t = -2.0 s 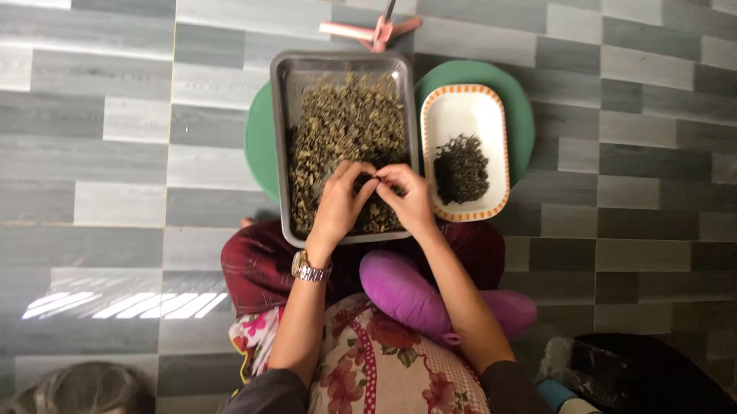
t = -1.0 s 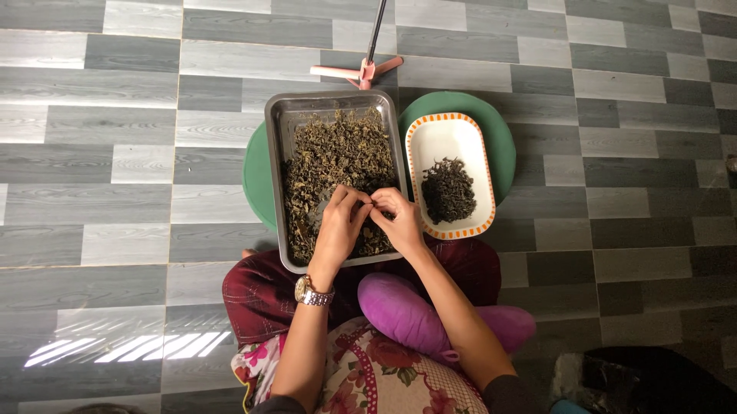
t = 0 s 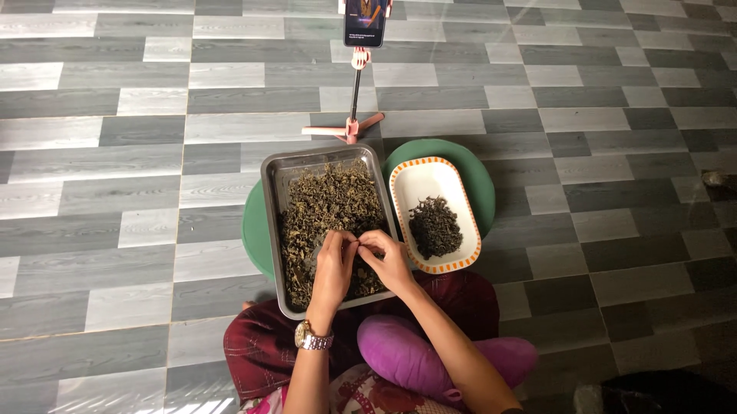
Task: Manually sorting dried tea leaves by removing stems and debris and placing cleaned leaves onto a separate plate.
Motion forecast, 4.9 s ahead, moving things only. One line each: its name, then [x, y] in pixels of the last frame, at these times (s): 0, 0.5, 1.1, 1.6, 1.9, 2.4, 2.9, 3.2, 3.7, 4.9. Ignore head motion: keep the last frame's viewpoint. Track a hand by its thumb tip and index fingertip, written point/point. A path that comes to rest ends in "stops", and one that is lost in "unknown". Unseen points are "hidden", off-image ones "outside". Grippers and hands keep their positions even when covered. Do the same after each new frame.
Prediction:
left hand: [354, 243]/[352, 239] [350, 242]/[346, 239] [349, 244]/[350, 243] [348, 244]/[352, 242] [349, 245]/[353, 243] [350, 246]/[349, 244] [338, 244]/[333, 243] [350, 256]/[337, 252] [348, 257]/[342, 247] [357, 251]/[353, 244]
right hand: [360, 248]/[360, 240] [361, 250]/[360, 241] [360, 252]/[362, 245] [364, 251]/[364, 247] [369, 250]/[368, 245] [377, 243]/[366, 247] [426, 215]/[418, 227] [402, 227]/[400, 226] [364, 252]/[364, 243] [363, 253]/[362, 247]

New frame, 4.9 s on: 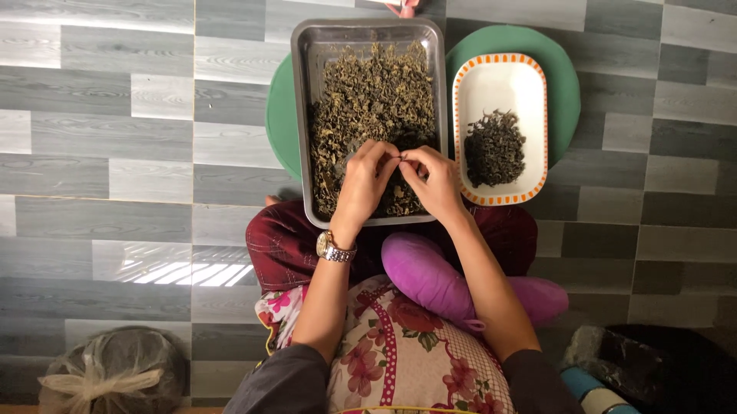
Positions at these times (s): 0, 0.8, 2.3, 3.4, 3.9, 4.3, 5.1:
left hand: [398, 161]/[396, 153] [401, 162]/[399, 155] [396, 156]/[397, 149] [417, 170]/[405, 151] [367, 144]/[358, 143] [392, 177]/[378, 157] [397, 165]/[394, 145]
right hand: [403, 164]/[403, 157] [408, 156]/[404, 153] [412, 157]/[411, 149] [419, 155]/[405, 151] [503, 121]/[495, 125] [416, 156]/[416, 147] [404, 160]/[403, 141]

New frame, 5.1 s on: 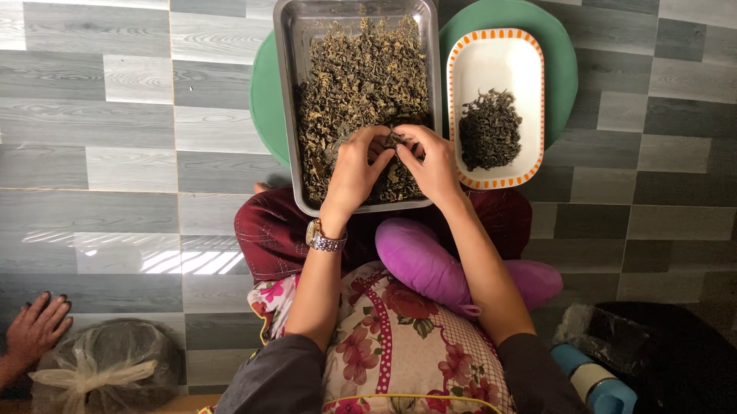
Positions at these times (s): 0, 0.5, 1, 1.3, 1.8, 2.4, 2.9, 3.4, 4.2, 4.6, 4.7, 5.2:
dried tea leaf: hidden hidden hidden hidden hidden hidden hidden [388, 140] [392, 144] [403, 153] hidden hidden
left hand: [391, 153]/[387, 132] [391, 149]/[388, 131] [385, 143]/[382, 124] [393, 152]/[389, 133] [396, 158]/[390, 134] [374, 139]/[370, 125] [385, 158]/[381, 135] [384, 149]/[383, 133] [391, 150]/[387, 141] [407, 166]/[411, 155] [408, 165]/[412, 154] [404, 160]/[401, 150]
right hand: [398, 147]/[396, 127] [399, 145]/[398, 130] [403, 142]/[404, 128] [394, 148]/[395, 142] [399, 148]/[398, 145] [448, 126]/[448, 125] [395, 151]/[395, 137] [395, 144]/[394, 135] [394, 147]/[394, 139] [396, 152]/[391, 144] [397, 153]/[391, 146] [395, 147]/[390, 143]

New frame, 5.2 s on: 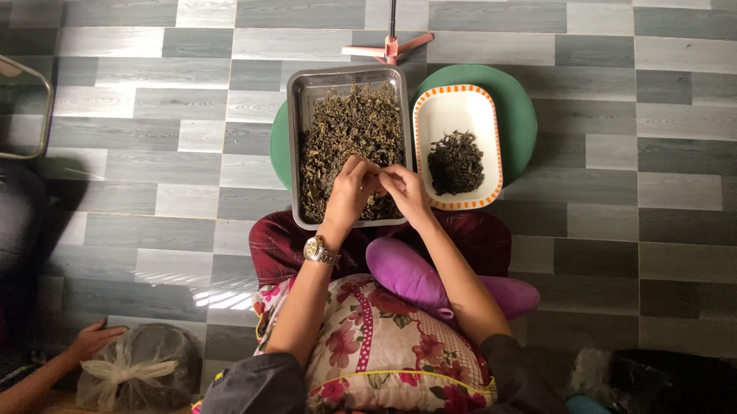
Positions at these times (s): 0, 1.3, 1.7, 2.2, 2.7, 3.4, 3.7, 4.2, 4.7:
left hand: [380, 179]/[377, 171] [376, 197]/[369, 192] [369, 188]/[369, 180] [353, 176]/[352, 173] [297, 170]/[296, 167] [252, 199]/[250, 199] [270, 208]/[265, 210] [269, 203]/[261, 212] [285, 203]/[274, 214]
right hand: [381, 176]/[378, 174] [378, 192]/[378, 188] [404, 166]/[403, 167] [448, 153]/[449, 148] [442, 159]/[444, 154] [383, 216]/[382, 213] [375, 248]/[382, 239] [386, 257]/[390, 248] [382, 256]/[387, 252]

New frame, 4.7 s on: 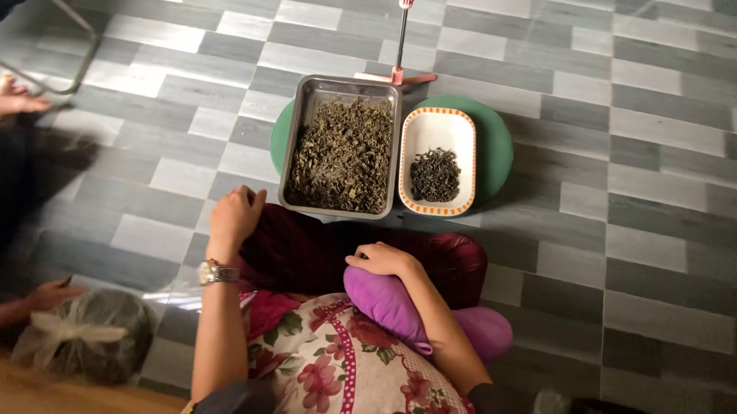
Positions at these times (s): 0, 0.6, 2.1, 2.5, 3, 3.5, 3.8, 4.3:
left hand: [264, 192]/[252, 202] [271, 184]/[267, 190] [349, 151]/[345, 147] [353, 152]/[349, 146] [354, 157]/[351, 149] [353, 150]/[350, 141] [344, 144]/[342, 141] [354, 167]/[349, 154]
right hand: [349, 261]/[356, 260] [341, 260]/[346, 257] [366, 155]/[367, 151] [360, 155]/[363, 153] [357, 160]/[360, 161] [367, 161]/[364, 159] [384, 159]/[384, 157] [398, 153]/[402, 149]

